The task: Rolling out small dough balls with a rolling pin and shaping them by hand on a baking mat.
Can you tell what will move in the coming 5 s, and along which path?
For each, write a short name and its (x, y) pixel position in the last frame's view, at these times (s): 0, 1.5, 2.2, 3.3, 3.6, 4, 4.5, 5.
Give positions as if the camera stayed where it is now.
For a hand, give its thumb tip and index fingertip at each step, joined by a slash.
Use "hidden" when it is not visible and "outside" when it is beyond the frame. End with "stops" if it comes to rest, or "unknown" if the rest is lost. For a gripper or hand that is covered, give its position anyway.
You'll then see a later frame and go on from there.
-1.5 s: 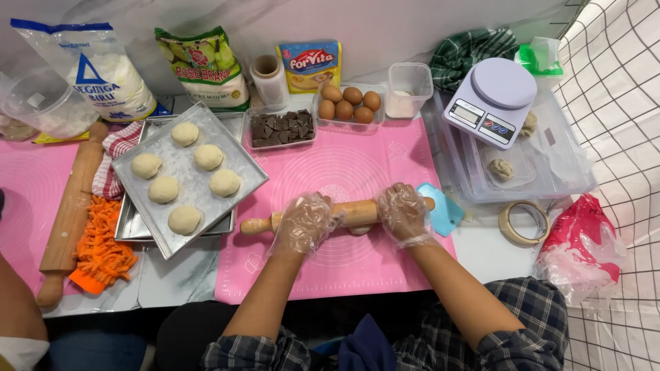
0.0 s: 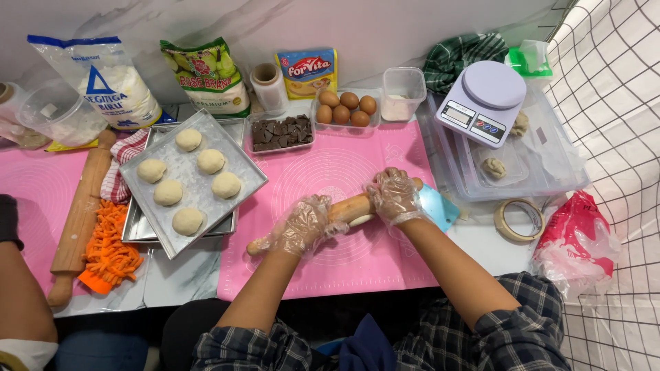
wooden rolling pin: (336, 214) (332, 203) (342, 218) (342, 225) (339, 214) (341, 212) (342, 231) (338, 201)
left hand: (332, 229)/(325, 213) (327, 229)/(313, 205) (336, 242)/(331, 209) (340, 232)/(331, 215) (342, 203)/(327, 203) (336, 202)/(321, 203) (348, 247)/(331, 223) (335, 240)/(322, 225)
right hand: (369, 192)/(377, 183) (366, 225)/(359, 223) (380, 206)/(392, 205) (373, 226)/(392, 203) (374, 198)/(385, 188) (372, 191)/(377, 179) (380, 232)/(392, 207) (393, 205)/(396, 194)

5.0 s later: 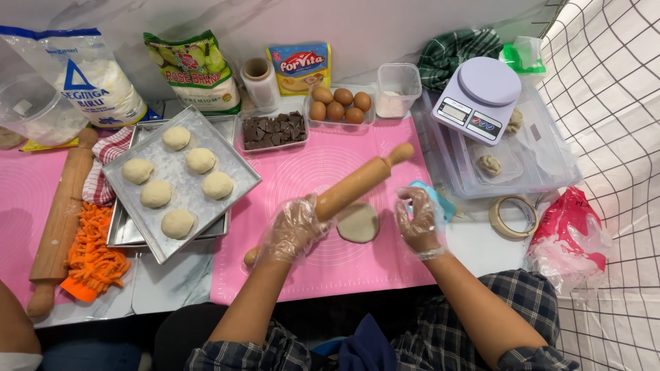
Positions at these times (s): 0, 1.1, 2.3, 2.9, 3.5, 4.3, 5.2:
wooden rolling pin: (334, 201) (303, 211) (334, 214) (334, 215) (339, 235) (336, 221) (345, 207)
flattened piece of dough: (358, 223) (361, 204) (360, 224) (360, 224) (360, 224) (360, 224) (366, 222)
left hand: (331, 241)/(317, 225) (310, 232)/(296, 216) (320, 201)/(309, 194) (335, 208)/(322, 207) (340, 244)/(329, 232) (328, 240)/(323, 221) (338, 237)/(323, 209)
right hand: (390, 205)/(393, 194) (361, 215)/(360, 209) (373, 192)/(383, 196) (374, 192)/(382, 199) (381, 230)/(392, 214) (392, 211)/(393, 232) (370, 222)/(367, 209)

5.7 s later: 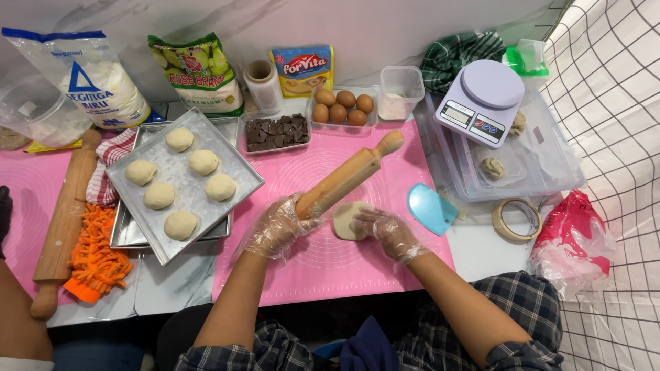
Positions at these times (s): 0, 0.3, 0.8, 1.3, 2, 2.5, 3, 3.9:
wooden rolling pin: (326, 194) (326, 211) (337, 230) (336, 217) (332, 212) (338, 231) (337, 221) (321, 191)
left hand: (301, 206)/(309, 201) (322, 236)/(314, 208) (336, 253)/(326, 224) (330, 201)/(317, 208) (326, 201)/(319, 201) (339, 235)/(320, 224) (308, 222)/(323, 210) (322, 213)/(303, 195)
right hand: (363, 225)/(355, 214) (378, 230)/(375, 227) (382, 215)/(393, 219) (377, 193)/(391, 201) (371, 184)/(378, 189) (381, 221)/(390, 217) (385, 209)/(387, 189) (370, 219)/(364, 198)

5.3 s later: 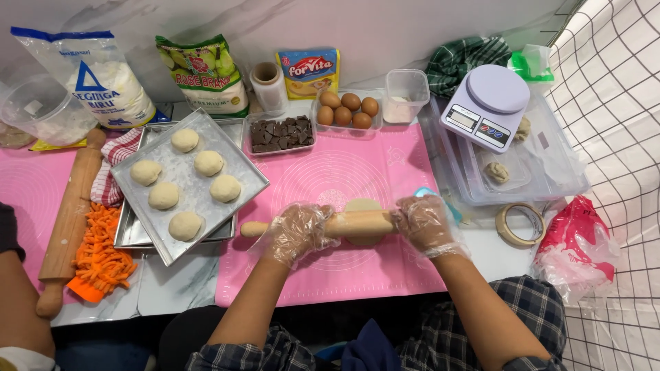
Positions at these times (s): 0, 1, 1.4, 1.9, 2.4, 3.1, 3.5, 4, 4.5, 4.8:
wooden rolling pin: (342, 224) (340, 220) (336, 208) (341, 225) (336, 204) (316, 198) (314, 198) (336, 214) (338, 222) (337, 232)
left hand: (336, 240)/(327, 215) (339, 211)/(325, 204) (325, 190)/(316, 186) (342, 218)/(325, 212) (329, 225)/(318, 210) (315, 221)/(299, 204) (313, 221)/(296, 204) (327, 231)/(319, 212) (330, 244)/(323, 214) (325, 251)/(323, 223)
right hand: (395, 214)/(399, 207) (385, 197)/(393, 195) (380, 172)/(385, 174) (382, 211)/(391, 209) (392, 209)/(393, 201) (361, 213)/(360, 203) (352, 212)/(350, 209) (390, 201)/(395, 195) (378, 219)/(391, 217) (381, 239)/(391, 215)

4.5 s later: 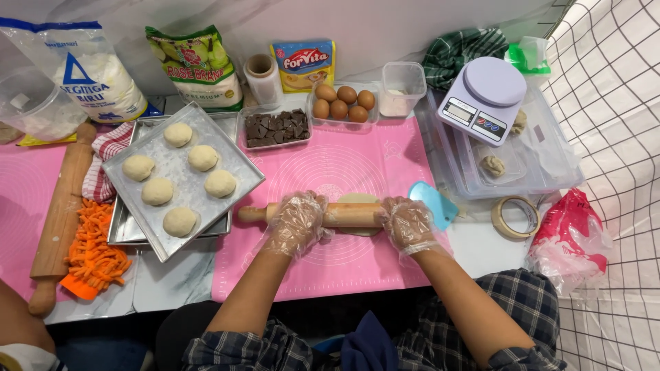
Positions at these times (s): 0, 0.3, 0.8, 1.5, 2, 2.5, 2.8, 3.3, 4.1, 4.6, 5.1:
wooden rolling pin: (334, 215) (333, 226) (333, 218) (332, 206) (335, 233) (314, 199) (304, 200) (302, 205) (315, 208) (330, 219) (327, 226)
left hand: (326, 238)/(319, 208) (321, 245)/(319, 217) (323, 235)/(320, 209) (337, 197)/(321, 197) (331, 261)/(329, 224) (320, 218)/(301, 209) (314, 219)/(291, 212) (312, 221)/(290, 213) (314, 227)/(301, 211) (322, 238)/(320, 212) (314, 234)/(316, 219)
right hand: (374, 212)/(387, 210) (378, 232)/(387, 209) (376, 216)/(390, 203) (374, 183)/(383, 184) (383, 238)/(393, 218) (384, 204)/(380, 194) (360, 205)/(362, 191) (359, 198)/(354, 189) (387, 217)/(390, 205) (375, 242)/(372, 211) (378, 249)/(371, 223)

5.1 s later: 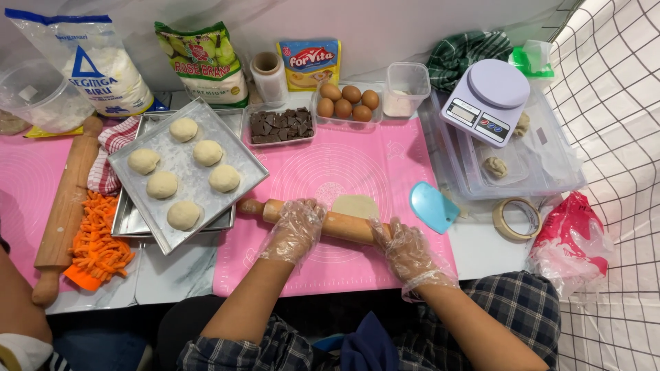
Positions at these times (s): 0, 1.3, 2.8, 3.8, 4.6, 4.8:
wooden rolling pin: (330, 224) (333, 205) (314, 188) (320, 195) (337, 219) (337, 225)
left hand: (317, 232)/(319, 217) (325, 203)/(319, 201) (330, 226)/(313, 195) (316, 218)/(308, 188) (325, 241)/(322, 211) (323, 241)/(330, 214)
right hand: (380, 248)/(374, 222) (372, 184)/(381, 186) (361, 219)/(366, 202) (370, 216)/(369, 211) (388, 223)/(398, 214) (388, 238)/(400, 224)

